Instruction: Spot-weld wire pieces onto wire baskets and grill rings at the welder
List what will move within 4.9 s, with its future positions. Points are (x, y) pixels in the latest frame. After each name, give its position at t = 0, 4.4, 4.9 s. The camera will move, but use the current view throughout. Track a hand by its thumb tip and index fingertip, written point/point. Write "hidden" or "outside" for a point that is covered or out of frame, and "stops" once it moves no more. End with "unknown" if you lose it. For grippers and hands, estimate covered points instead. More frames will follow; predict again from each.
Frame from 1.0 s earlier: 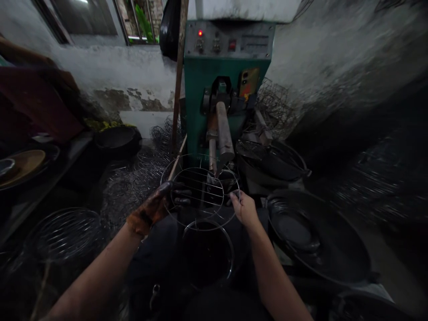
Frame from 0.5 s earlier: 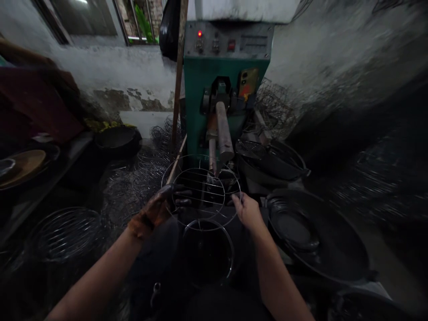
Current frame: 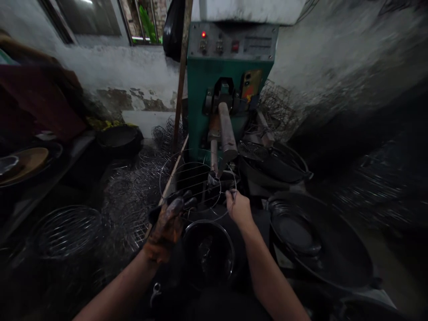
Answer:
round wire grill basket: (197, 185) (196, 170) (198, 173)
left hand: (170, 207)/(179, 200) (165, 189)/(172, 181) unknown
right hand: (227, 191)/(224, 194) (213, 198)/(210, 199) (225, 185)/(225, 186)

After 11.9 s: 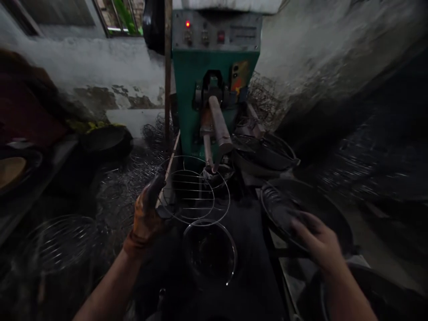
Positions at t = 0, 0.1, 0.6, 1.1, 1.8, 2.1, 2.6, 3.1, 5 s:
round wire grill basket: hidden (193, 197) (197, 198) (198, 190) (198, 197) (201, 196) (203, 199) (208, 190) (217, 179)
thin wire ring: hidden hidden (231, 200) (210, 193) (208, 205) hidden hidden hidden hidden
right hand: (293, 219)/(292, 215) (274, 214)/(272, 211) (253, 209)/(249, 213) (217, 205)/(210, 203) (214, 213)/(206, 213) (215, 205)/(212, 208) (219, 203)/(215, 205) (219, 193)/(213, 194) (227, 176)/(227, 178)

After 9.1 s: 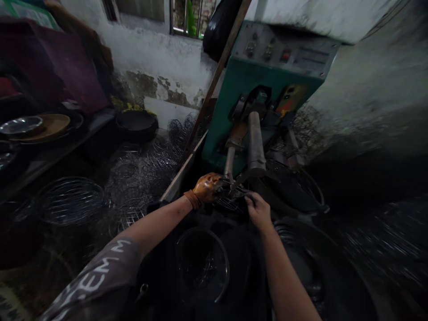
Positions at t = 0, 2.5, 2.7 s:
round wire grill basket: (231, 194) (224, 192) (221, 191)
right hand: (246, 197)/(243, 197) (239, 195)/(234, 192) (242, 198)/(236, 193)

